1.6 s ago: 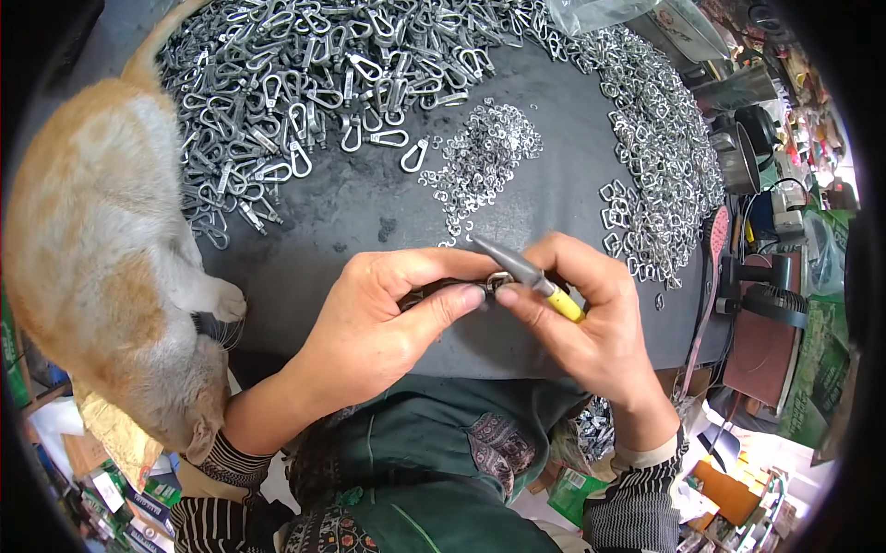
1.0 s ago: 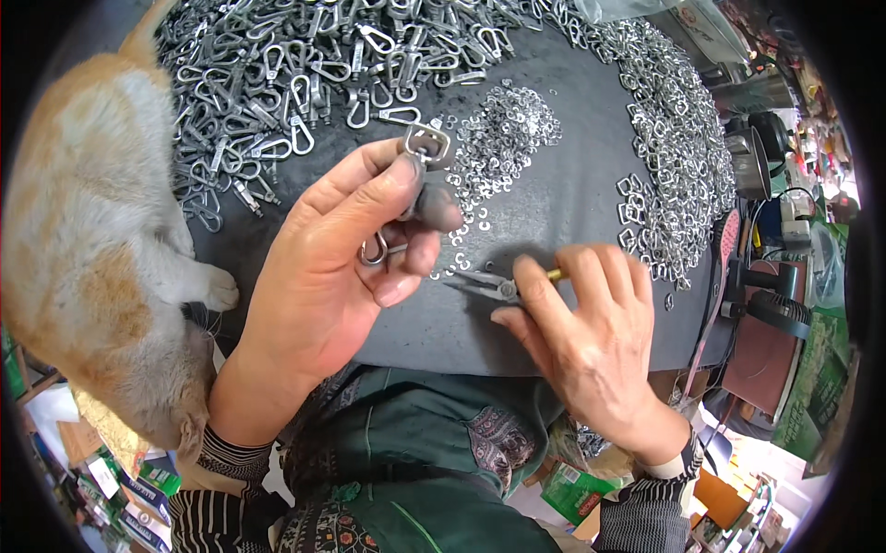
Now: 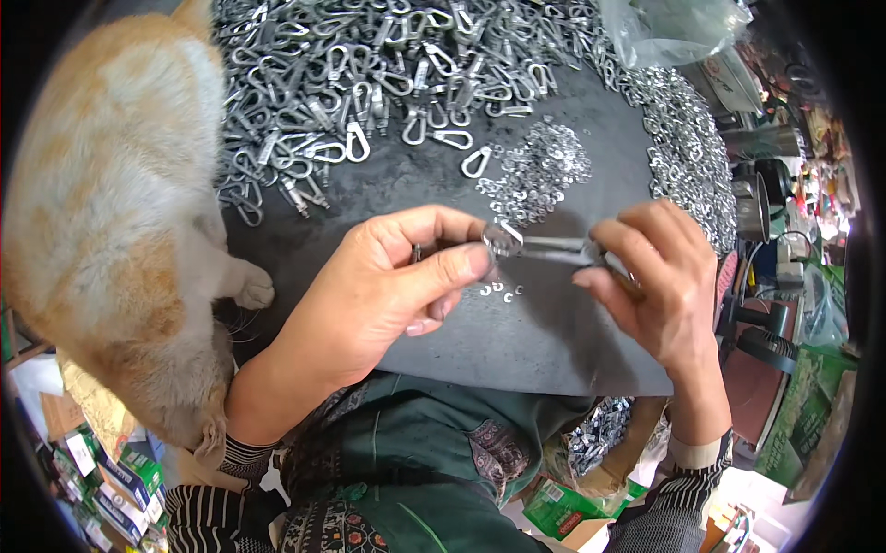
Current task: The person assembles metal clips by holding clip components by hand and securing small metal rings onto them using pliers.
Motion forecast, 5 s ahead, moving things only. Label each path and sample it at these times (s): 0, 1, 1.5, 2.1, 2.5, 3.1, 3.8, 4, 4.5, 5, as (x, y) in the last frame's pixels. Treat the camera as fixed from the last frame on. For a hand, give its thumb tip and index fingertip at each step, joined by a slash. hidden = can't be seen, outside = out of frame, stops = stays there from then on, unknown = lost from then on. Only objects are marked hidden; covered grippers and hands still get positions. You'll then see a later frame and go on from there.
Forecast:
yellow-handled pliers: (588, 252) (554, 395) (642, 231) (638, 230) (559, 271) (514, 271) (593, 265) (589, 280) (583, 358) (641, 245)
metal snap hook: (417, 254) (443, 253) (485, 297) (503, 248) (353, 187) (386, 202) (452, 277) (461, 279) (488, 354) hidden
metal swivel D-ring: hidden hidden hidden (556, 222) (408, 150) (425, 172) (502, 275) (508, 276) (524, 352) hidden
left hand: (472, 245)/(493, 234) (484, 274)/(488, 186) (491, 317)/(531, 282) (478, 245)/(518, 200) (370, 180)/(401, 141) (392, 204)/(416, 170) (474, 288)/(495, 277) (481, 289)/(502, 279) (497, 282)/(504, 258) (443, 159)/(452, 127)
right hand: (578, 275)/(607, 240) (558, 403)/(579, 369) (644, 240)/(650, 232) (556, 245)/(564, 225) (534, 296)/(569, 268) (512, 299)/(540, 272) (586, 282)/(618, 241) (580, 297)/(613, 256) (561, 376)/(598, 344) (643, 262)/(650, 247)

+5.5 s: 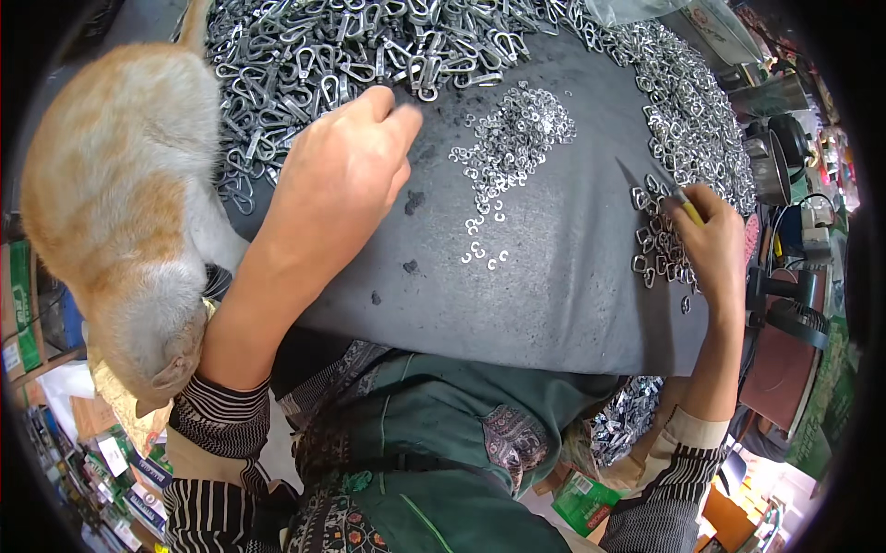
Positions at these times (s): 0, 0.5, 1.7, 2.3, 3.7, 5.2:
yellow-handled pliers: (678, 196) (621, 242) (555, 243) (562, 253) (542, 263) (576, 331)
metal snap hook: hidden hidden (387, 244) (407, 258) (381, 245) hidden
metal swivel D-ring: hidden hidden (441, 227) (465, 255) (438, 229) hidden
left hand: (391, 155)/(407, 123) (308, 71)/(353, 70) (416, 246)/(436, 226) (437, 274)/(457, 258) (418, 252)/(433, 234) (409, 269)/(449, 247)
right hand: (669, 201)/(682, 205) (623, 263)/(624, 250) (554, 264)/(577, 243) (563, 272)/(591, 239) (547, 287)/(568, 254) (591, 340)/(597, 315)

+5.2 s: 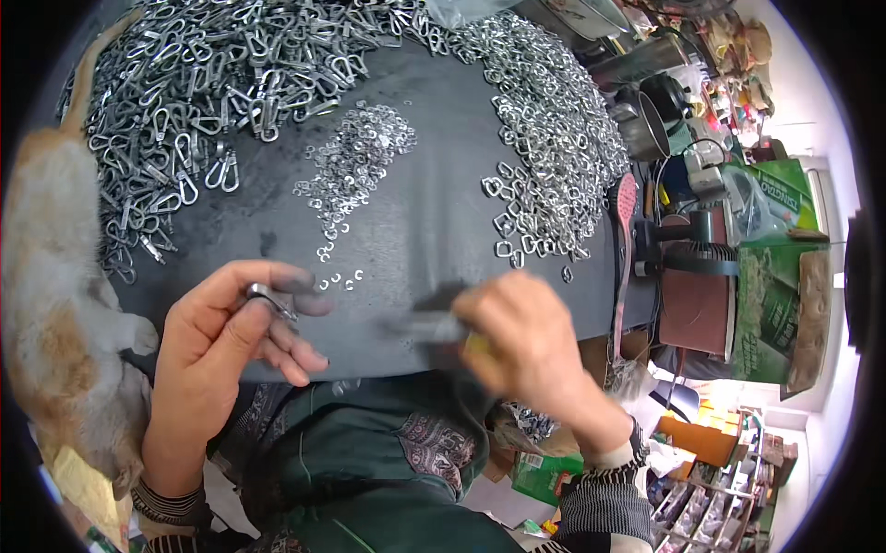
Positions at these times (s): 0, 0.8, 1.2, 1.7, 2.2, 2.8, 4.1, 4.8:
yellow-handled pliers: (454, 329) (469, 195) (406, 296) (378, 343) (407, 297) (445, 304) (412, 392) (363, 276)
metal snap hook: (270, 300) (293, 328) (309, 315) (312, 340) (272, 308) (319, 365) (349, 397) hidden
metal swivel D-ring: hidden hidden (360, 307) (333, 304) (306, 301) (351, 361) (358, 399) hidden
left hand: (272, 309)/(305, 280) (299, 330)/(304, 315) (309, 327)/(334, 298) (321, 346)/(342, 320) (277, 308)/(296, 293) (333, 378)/(344, 364) (256, 185)/(233, 162) (250, 219)/(252, 191)
right hand: (473, 333)/(470, 309) (480, 199)/(484, 187) (376, 320)/(374, 293) (374, 349)/(374, 316) (418, 319)/(423, 280) (450, 323)/(463, 287) (423, 407)/(426, 376) (387, 280)/(374, 254)

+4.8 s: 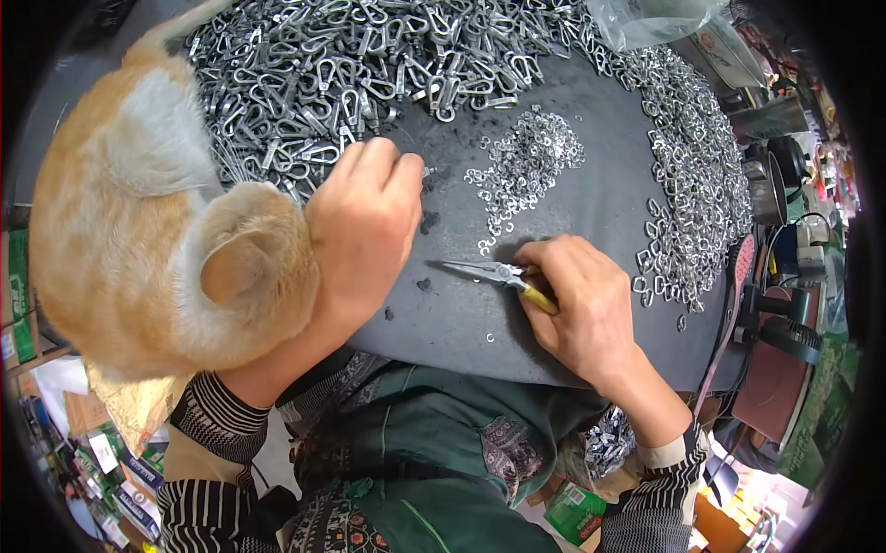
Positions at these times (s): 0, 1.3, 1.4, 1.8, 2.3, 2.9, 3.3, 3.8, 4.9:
yellow-handled pliers: (508, 275) (540, 334) (540, 333) (539, 339) (549, 382) (586, 305) (585, 311) (582, 313) (584, 423)
metal snap hook: hidden (437, 419) (435, 419) (437, 393) (450, 386) (453, 374) (462, 404) (467, 408) (499, 417)
metal swivel D-ring: hidden (473, 424) (471, 424) (477, 394) (491, 393) (488, 375) (501, 408) (505, 412) (528, 428)
left hand: (405, 190)/(415, 163) (452, 426)/(471, 410) (452, 429)/(470, 413) (454, 409)/(467, 391) (473, 401)/(488, 390) (468, 385)/(479, 380) (487, 417)/(497, 404) (482, 424)/(494, 410) (506, 438)/(520, 421)
right hand: (528, 285)/(526, 257) (556, 353)/(563, 316) (558, 349)/(564, 317) (561, 347)/(567, 316) (540, 394)/(567, 352) (589, 330)/(609, 308) (593, 334)/(609, 299) (591, 334)/(607, 300) (575, 433)/(606, 399)

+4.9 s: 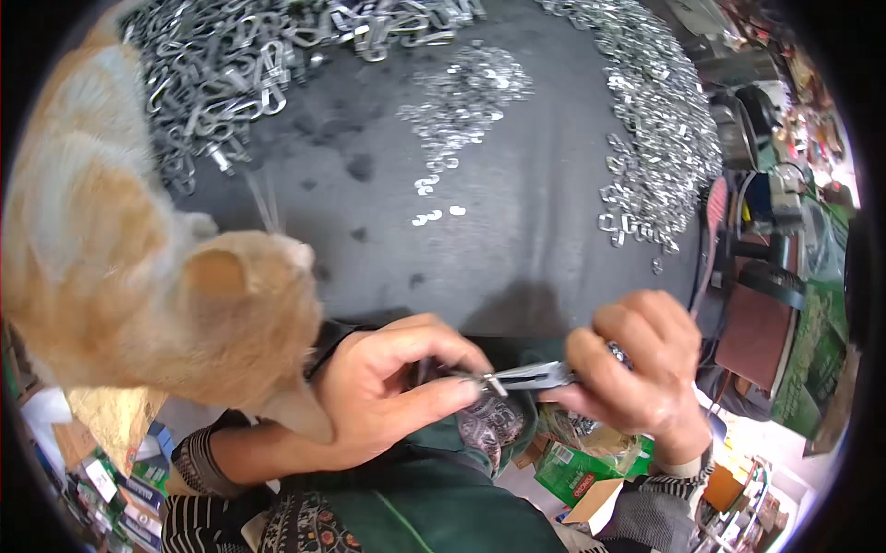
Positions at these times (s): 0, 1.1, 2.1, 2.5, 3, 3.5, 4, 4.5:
yellow-handled pliers: (556, 373) (526, 342) (506, 178) (515, 287) (517, 310) (504, 370) (558, 277) (605, 143)
metal snap hook: hidden (446, 353) (404, 368) (398, 346) (403, 345) (427, 372) hidden hidden
metal swivel D-ring: hidden (475, 341) (440, 363) (435, 339) (441, 341) (446, 369) hidden hidden
left hand: (469, 399)/(482, 378) (441, 356)/(470, 316) (418, 376)/(445, 353) (403, 351)/(431, 337) (411, 348)/(438, 338) (340, 148)/(341, 49) (363, 51)/(364, 27) (410, 203)/(407, 149)
right hand: (548, 385)/(577, 343) (492, 349)/(492, 326) (521, 204)/(534, 182) (549, 271)/(539, 239) (546, 298)/(532, 267) (518, 381)/(516, 351) (574, 289)/(582, 266) (620, 152)/(624, 140)

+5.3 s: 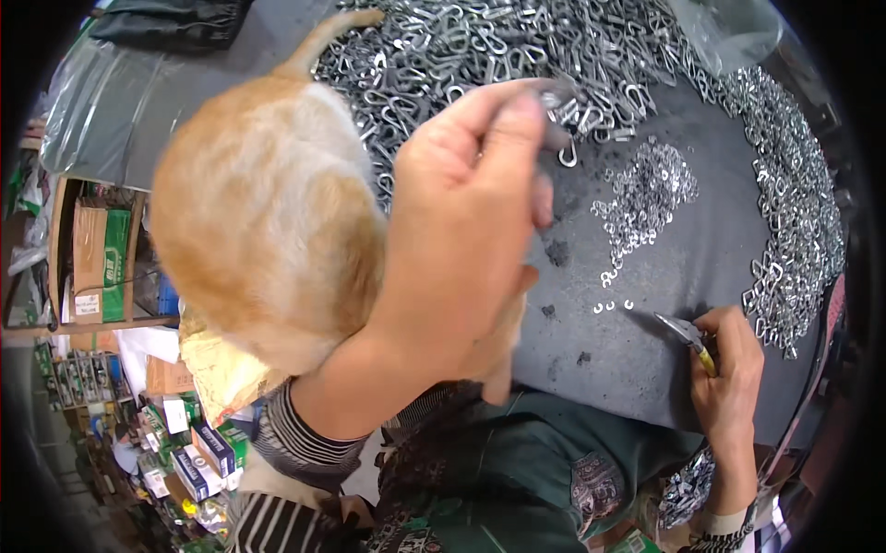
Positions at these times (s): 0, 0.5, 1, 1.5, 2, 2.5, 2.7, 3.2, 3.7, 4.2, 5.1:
yellow-handled pliers: (691, 336) (698, 350) (722, 421) (699, 442) (645, 445) (684, 313) (713, 328) (698, 342) (692, 339) (679, 422) (750, 332)
metal snap hook: (548, 105) (467, 139) (583, 434) (594, 436) (582, 431) (569, 450) (576, 434) (577, 427) (578, 419) (588, 415) hidden
metal swivel D-ring: hidden hidden (676, 409) (635, 423) (615, 430) (596, 457) (599, 443) (603, 434) (606, 425) (619, 424) hidden
left hand: (529, 104)/(557, 119) (426, 140)/(480, 117) (586, 447)/(615, 424) (601, 448)/(624, 423) (594, 443)/(614, 428) (579, 461)/(602, 457) (582, 451)/(604, 438) (579, 463)/(601, 453) (586, 435)/(607, 419) (602, 425)/(620, 410) (522, 447)/(563, 426)
right hand: (704, 350)/(706, 330) (710, 365)/(708, 337) (674, 417)/(699, 404) (637, 433)/(661, 423) (615, 451)/(639, 424) (689, 338)/(709, 313) (713, 350)/(730, 319) (703, 368)/(716, 330) (704, 364)/(712, 326) (666, 441)/(704, 391) (751, 350)/(762, 316)

